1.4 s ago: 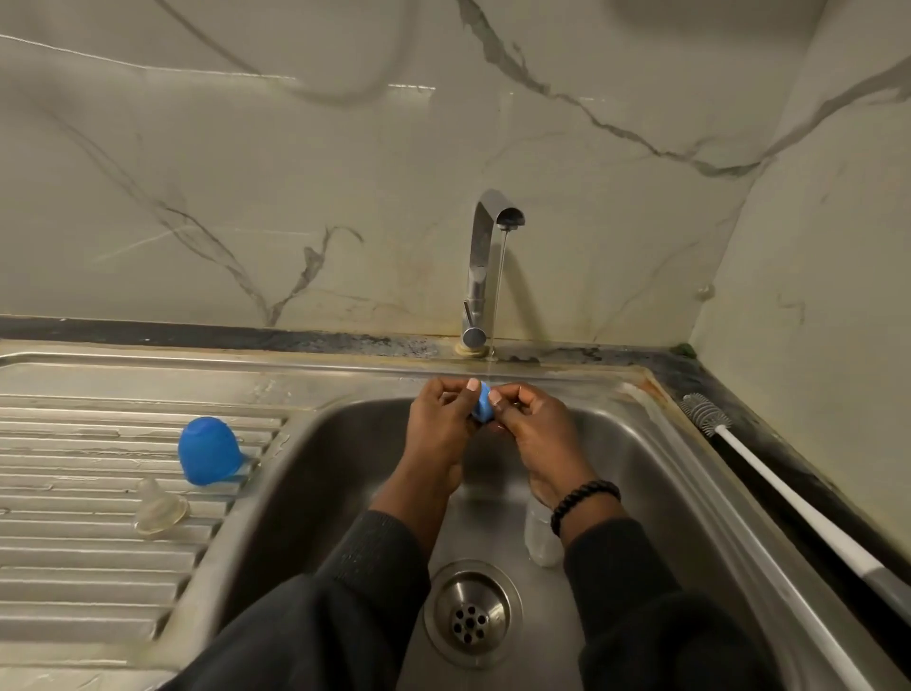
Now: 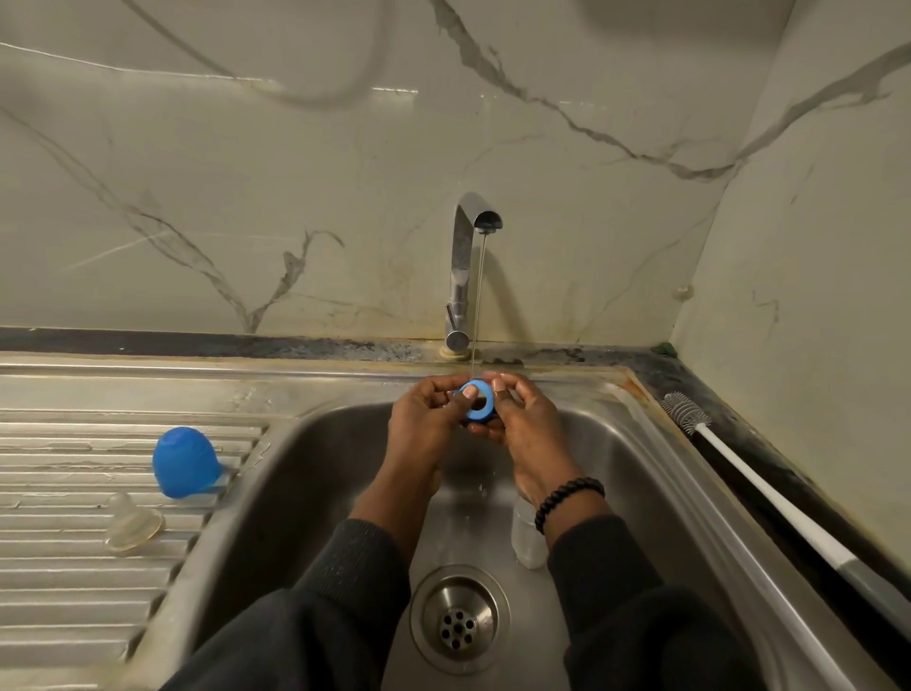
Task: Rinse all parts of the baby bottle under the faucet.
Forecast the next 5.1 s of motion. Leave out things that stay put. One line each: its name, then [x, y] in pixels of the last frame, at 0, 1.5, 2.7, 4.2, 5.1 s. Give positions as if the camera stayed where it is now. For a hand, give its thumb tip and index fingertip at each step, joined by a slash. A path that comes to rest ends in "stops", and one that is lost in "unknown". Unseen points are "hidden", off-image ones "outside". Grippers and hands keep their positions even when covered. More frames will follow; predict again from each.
right hand: [494, 380]/[482, 377] [480, 375]/[475, 364] [480, 379]/[474, 380] [472, 388]/[484, 387] [487, 402]/[494, 393]

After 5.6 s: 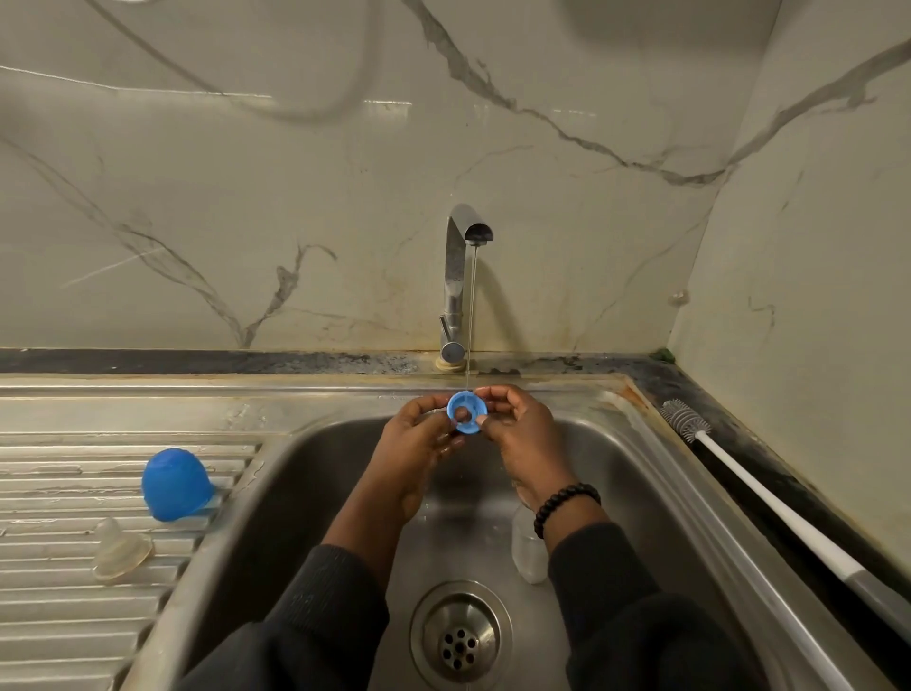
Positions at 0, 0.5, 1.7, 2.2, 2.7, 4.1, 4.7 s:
blue bottle collar ring: [467, 412] [451, 413] [243, 423] [235, 437] [232, 445] stops
clear baby bottle body: [530, 546] [530, 546] [530, 546] [530, 546] [530, 546] [467, 426] [468, 423]
left hand: [463, 413]/[459, 400] [434, 404]/[447, 421] [300, 457]/[304, 457] [55, 426]/[59, 420] [53, 452]/[56, 456] [474, 426]/[459, 422] [456, 408]/[460, 407]
right hand: [478, 415]/[475, 391] [454, 404]/[462, 396] [236, 431]/[241, 404] [228, 449]/[233, 426] [252, 426]/[253, 406] [481, 428]/[485, 435] [477, 408]/[468, 409]

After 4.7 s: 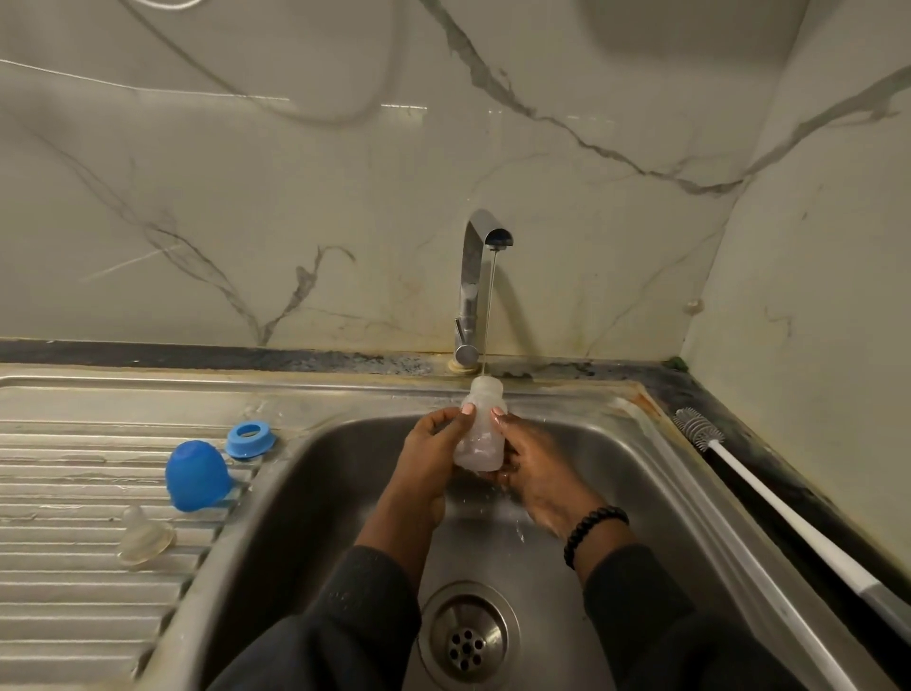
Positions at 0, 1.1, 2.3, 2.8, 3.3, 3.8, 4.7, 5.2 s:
clear baby bottle body: [483, 425] [469, 406] [467, 388] [461, 399] [473, 404] [492, 406] [494, 420] [490, 420]
left hand: [471, 410]/[473, 409] [455, 399]/[488, 412] [449, 370]/[491, 400] [486, 383]/[488, 405] [464, 386]/[468, 391] [487, 384]/[489, 370] [485, 387]/[483, 367] [473, 386]/[475, 381]
right hand: [491, 411]/[481, 411] [477, 387]/[474, 392] [484, 389]/[468, 397] [491, 386]/[463, 413] [509, 401]/[493, 442] [492, 398]/[482, 391] [468, 420]/[483, 397] [469, 424]/[486, 389]

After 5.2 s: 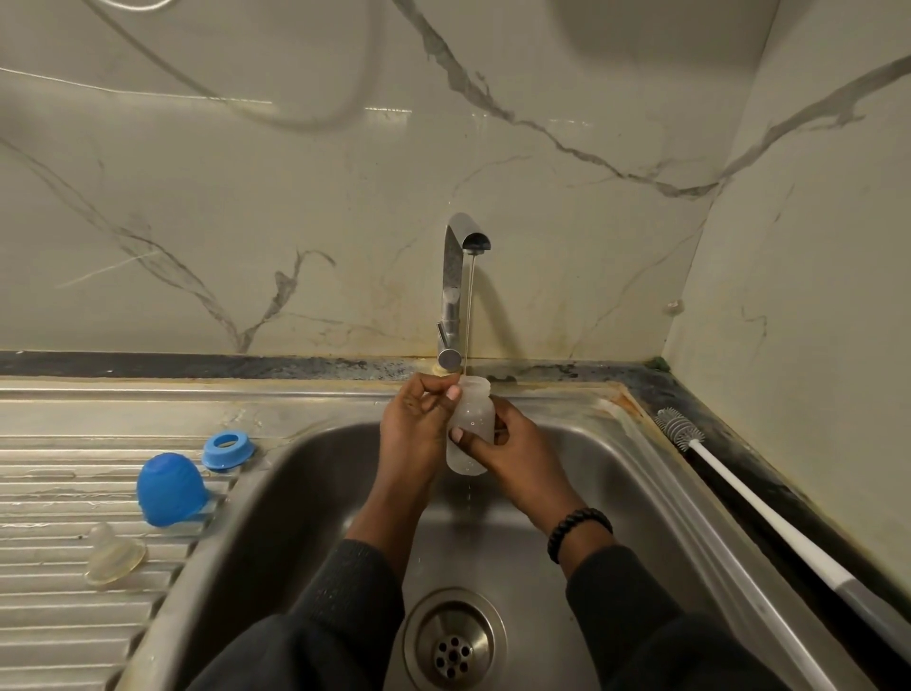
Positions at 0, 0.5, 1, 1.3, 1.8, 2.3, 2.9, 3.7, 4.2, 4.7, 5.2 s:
clear baby bottle body: [471, 425] [475, 411] [478, 409] [469, 438] [437, 416] [450, 411] [475, 415] [441, 416] [437, 425] [447, 412] [466, 408]
left hand: [455, 391]/[457, 385] [460, 398]/[458, 390] [488, 438]/[460, 415] [462, 459]/[466, 457] [434, 418]/[414, 396] [465, 424]/[435, 380] [462, 389]/[468, 387] [469, 407]/[446, 406] [406, 399]/[451, 420] [454, 408]/[441, 410] [436, 404]/[436, 415]
right hand: [451, 429]/[468, 393] [455, 430]/[482, 391] [473, 429]/[494, 386] [451, 459]/[467, 415] [464, 404]/[454, 411] [445, 441]/[456, 401] [443, 428]/[463, 393] [476, 396]/[471, 382] [462, 393]/[441, 402] [455, 388]/[468, 390] [458, 408]/[494, 377]

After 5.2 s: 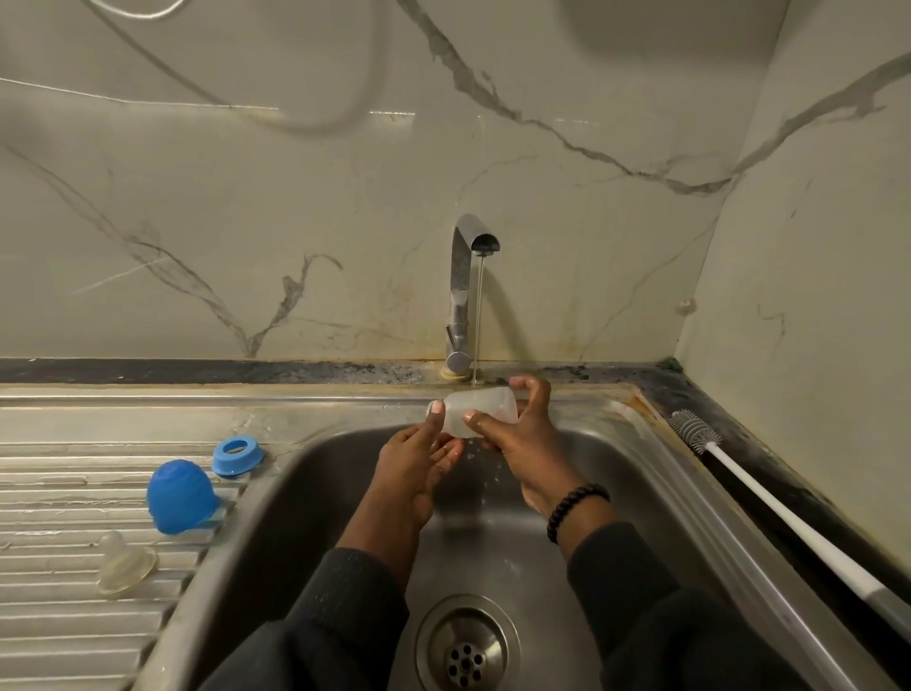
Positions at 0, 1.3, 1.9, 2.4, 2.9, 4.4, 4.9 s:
clear baby bottle body: [475, 412] [447, 427] [421, 422] [417, 414] [374, 381] outside outside
left hand: [445, 408]/[446, 419] [462, 429]/[437, 397] [441, 408]/[407, 391] [438, 410]/[397, 388] [400, 376]/[342, 355] [262, 447]/[267, 434] [428, 431]/[434, 409]
right hand: [468, 412]/[504, 380] [470, 420]/[452, 458] [470, 422]/[458, 416] [472, 411]/[459, 416] [411, 435]/[410, 443] [346, 448]/[350, 471] [464, 355]/[470, 348]

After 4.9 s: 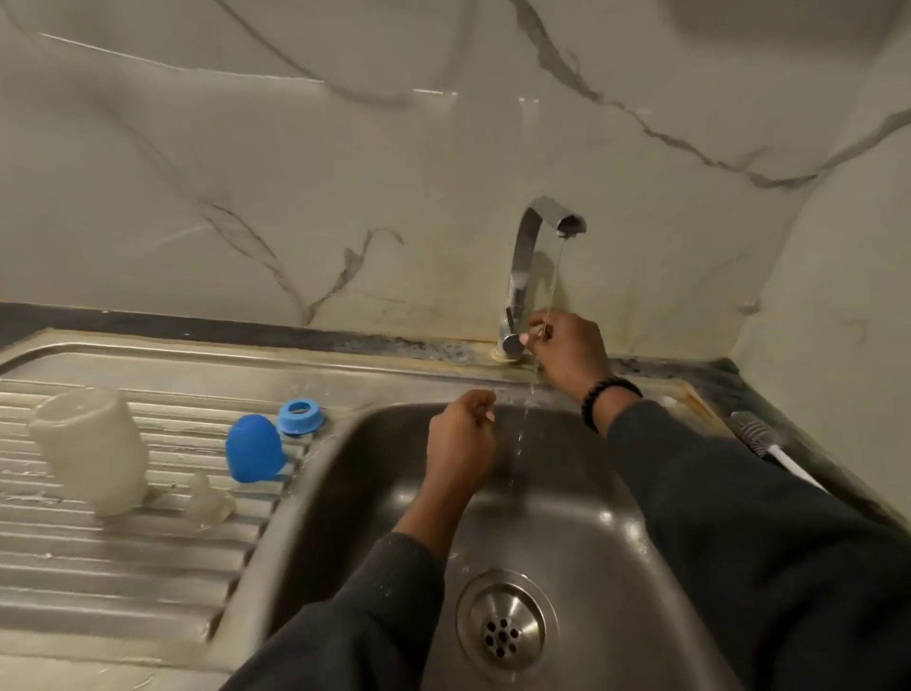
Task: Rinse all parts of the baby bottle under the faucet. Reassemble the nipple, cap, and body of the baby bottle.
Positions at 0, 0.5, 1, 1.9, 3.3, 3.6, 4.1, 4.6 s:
clear silicone bottle nipple: [208, 503] [208, 503] [208, 503] [208, 503] [476, 445] [514, 438] [491, 491] [492, 486]
left hand: [484, 409]/[490, 388] [486, 427]/[489, 414] [470, 466]/[474, 467] [351, 445]/[352, 435] [416, 466]/[415, 468] [439, 493]/[432, 493] [447, 498]/[440, 495] [381, 398]/[361, 365]
right hand: [522, 337]/[527, 331] [509, 318]/[517, 327] [532, 526]/[523, 528] [386, 498]/[385, 506] [490, 443]/[484, 440] [525, 466]/[531, 478] [507, 490]/[511, 500] [499, 467]/[502, 474]

